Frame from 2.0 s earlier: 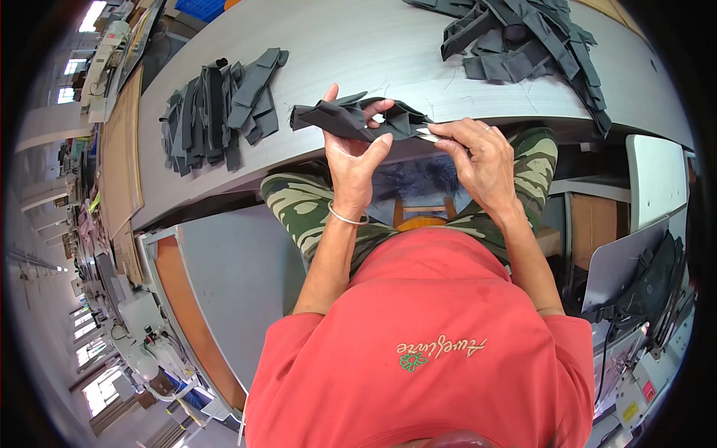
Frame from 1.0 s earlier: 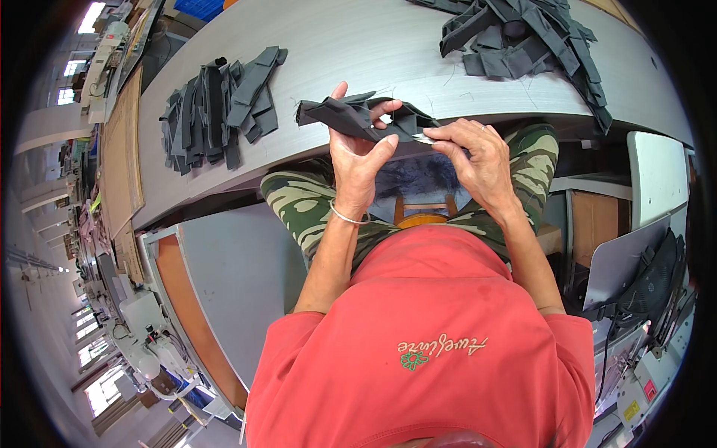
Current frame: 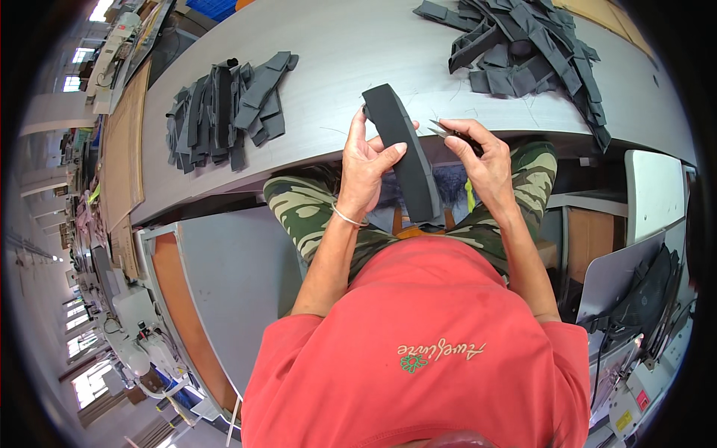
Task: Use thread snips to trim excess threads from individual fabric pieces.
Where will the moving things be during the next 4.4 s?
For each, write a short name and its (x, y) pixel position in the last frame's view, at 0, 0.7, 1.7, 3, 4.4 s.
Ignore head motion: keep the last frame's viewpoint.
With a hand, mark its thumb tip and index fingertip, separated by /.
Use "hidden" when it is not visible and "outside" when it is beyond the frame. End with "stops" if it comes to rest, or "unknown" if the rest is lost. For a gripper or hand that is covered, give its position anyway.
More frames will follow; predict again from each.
dark grey sewn fabric strap piece: (406, 151) (414, 171) (416, 175) (399, 168) (407, 167)
thread snips with yellow-green cord: (451, 134) (438, 134) (441, 139) (433, 146) (426, 164)
left hand: (406, 145)/(380, 105) (413, 154)/(397, 117) (412, 151)/(403, 124) (395, 142)/(403, 150) (395, 147)/(381, 134)
right hand: (448, 141)/(444, 125) (437, 140)/(431, 125) (444, 141)/(438, 131) (435, 148)/(429, 132) (433, 167)/(427, 159)

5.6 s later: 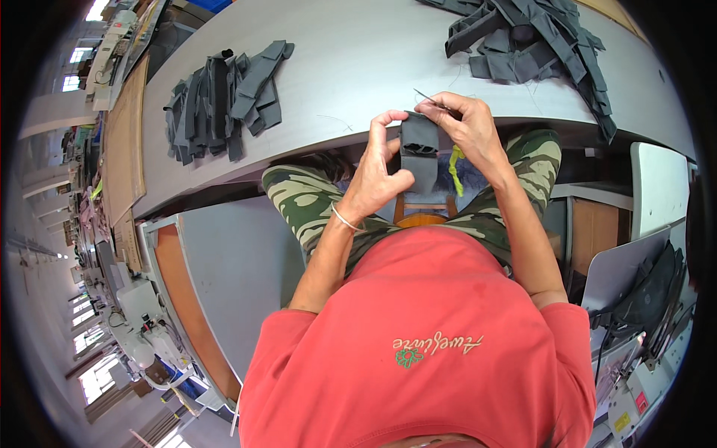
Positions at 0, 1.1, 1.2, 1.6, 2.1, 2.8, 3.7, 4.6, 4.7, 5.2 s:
dark grey sewn fabric strap piece: (419, 150) (381, 135) (376, 128) (375, 127) (375, 127) (373, 120) (401, 141) (403, 131) stops
thread snips with yellow-green cord: (440, 106) (451, 114) (447, 138) (420, 143) (407, 137) (414, 133) (439, 139) (434, 132) (434, 135) (428, 135)
left hand: (408, 172)/(402, 118) (373, 135)/(367, 121) (370, 139)/(363, 119) (389, 152)/(380, 128) (390, 153)/(382, 128) (389, 139)/(369, 104) (392, 135)/(379, 108) (412, 143)/(395, 118) (414, 142)/(396, 116) (422, 149)/(400, 104)
right hand: (424, 110)/(425, 109) (443, 117)/(442, 98) (447, 139)/(439, 131) (425, 149)/(421, 134) (425, 152)/(417, 136) (426, 139)/(418, 128) (439, 140)/(429, 127) (443, 136)/(437, 127) (447, 138)/(438, 127) (437, 135)/(428, 126)

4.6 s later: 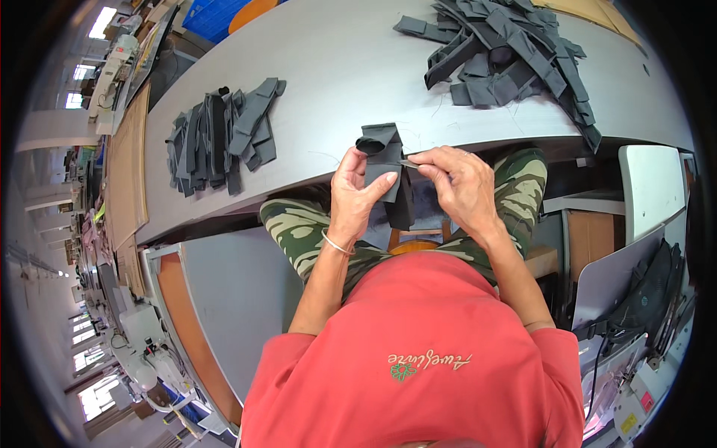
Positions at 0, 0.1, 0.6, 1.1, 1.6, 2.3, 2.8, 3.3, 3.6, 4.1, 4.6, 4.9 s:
dark grey sewn fabric strap piece: (388, 166) (388, 168) (390, 164) (396, 171) (396, 168) (424, 163) (406, 170) (411, 177) (408, 178) (400, 175) (400, 177) (398, 159)
thread snips with yellow-green cord: (417, 165) (417, 168) (411, 168) (409, 170) (426, 166) (448, 131) (431, 184) (428, 163) (432, 169) (438, 172) (427, 178) (454, 165)
left hand: (396, 176)/(380, 153) (398, 176)/(381, 151) (406, 181)/(384, 140) (405, 190)/(394, 147) (408, 190)/(396, 146) (410, 175)/(408, 157) (396, 151)/(399, 152) (403, 165)/(404, 162) (402, 168)/(402, 163) (391, 163)/(391, 161) (392, 166)/(391, 163) (394, 193)/(388, 176)
right hand: (425, 167)/(420, 159) (429, 169)/(421, 160) (419, 168)/(411, 159) (416, 170)/(408, 165) (417, 174)/(412, 155) (426, 139)/(430, 139) (424, 193)/(414, 169) (433, 170)/(427, 157) (438, 171)/(431, 160) (442, 174)/(434, 161) (437, 180)/(429, 170) (448, 170)/(442, 149)

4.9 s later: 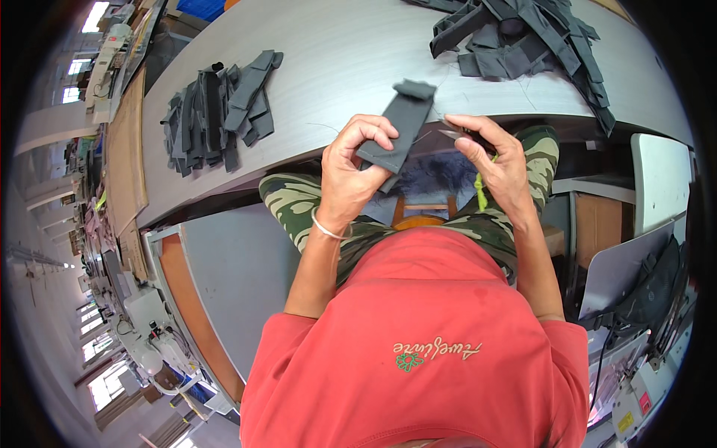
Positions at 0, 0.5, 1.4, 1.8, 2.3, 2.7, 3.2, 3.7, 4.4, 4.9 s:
dark grey sewn fabric strap piece: (401, 129) (397, 122) (393, 118) (394, 117) (399, 131) (403, 110) (416, 121) (408, 119) (415, 120) (405, 111)
thread snips with yellow-green cord: (463, 137) (426, 161) (425, 159) (413, 157) (433, 140) (424, 173) (429, 178) (443, 141) (460, 143) (466, 126)
left hand: (397, 165)/(390, 147) (395, 156)/(388, 150) (390, 151)/(384, 144) (394, 149)/(390, 135) (403, 156)/(398, 131) (400, 145)/(385, 124) (392, 140)/(403, 133) (397, 143)/(400, 133) (406, 145)/(409, 135) (384, 132)/(398, 128)
right hand: (456, 142)/(449, 119) (427, 165)/(421, 153) (425, 163)/(423, 153) (415, 162)/(417, 154) (410, 148)/(407, 135) (430, 173)/(416, 161) (431, 176)/(420, 161) (441, 147)/(439, 133) (436, 142)/(440, 144) (456, 131)/(457, 116)

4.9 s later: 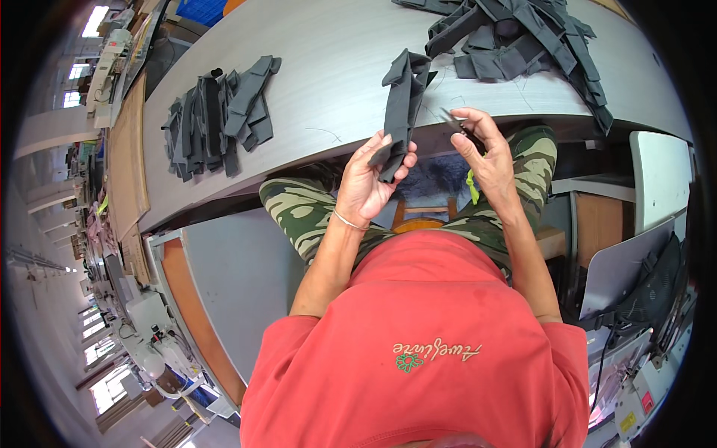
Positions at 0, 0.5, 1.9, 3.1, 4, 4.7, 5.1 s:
dark grey sewn fabric strap piece: (402, 114) (390, 111) (351, 153) (429, 106) (413, 101) (407, 97) (407, 97)
thread snips with yellow-green cord: (463, 129) (443, 145) (438, 151) (452, 134) (454, 113) (435, 120) (435, 117)
left hand: (381, 136)/(395, 131) (395, 147)/(391, 120) (388, 146)/(385, 153) (423, 165)/(419, 148) (430, 120)/(405, 99) (422, 111)/(406, 93) (423, 116)/(409, 94)
right hand: (452, 134)/(454, 118) (439, 149)/(432, 135) (435, 151)/(428, 142) (431, 130)/(447, 104) (441, 115)/(435, 104) (437, 124)/(440, 118) (440, 121)/(443, 120)

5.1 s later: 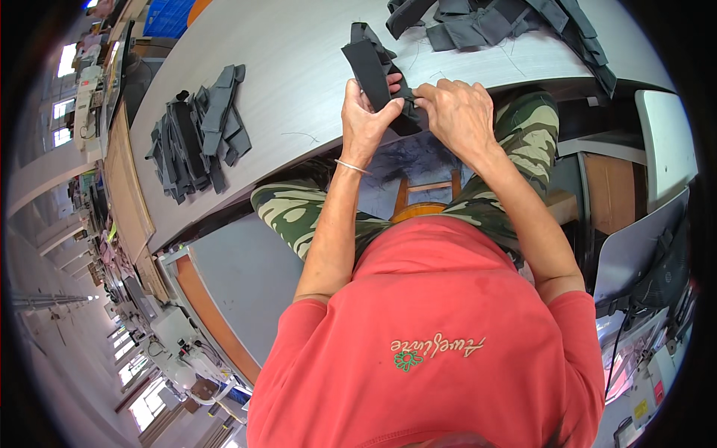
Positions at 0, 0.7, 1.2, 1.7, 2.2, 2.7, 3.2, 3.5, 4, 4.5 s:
dark grey sewn fabric strap piece: (381, 81) (380, 79) (370, 95) (367, 117) (374, 114) (379, 117) (383, 119) (380, 122) (379, 101) (350, 104)
thread snips with yellow-green cord: (416, 97) (416, 97) (430, 95) (422, 129) (412, 138) (405, 143) (403, 147) (427, 129) (446, 72) (443, 73)
left hand: (401, 99)/(382, 77) (396, 101)/(381, 75) (376, 107)/(370, 81) (350, 110)/(362, 94) (366, 101)/(374, 101) (366, 102)/(377, 105) (369, 104)/(381, 109) (366, 107)/(379, 108) (378, 121)/(379, 108) (374, 124)/(348, 108)
right hand: (422, 100)/(425, 99) (422, 99)/(419, 93) (428, 100)/(424, 90) (417, 135)/(410, 122) (411, 146)/(398, 129) (406, 150)/(395, 134) (402, 152)/(396, 141) (414, 135)/(404, 116) (420, 71)/(416, 67) (418, 76)/(416, 57)

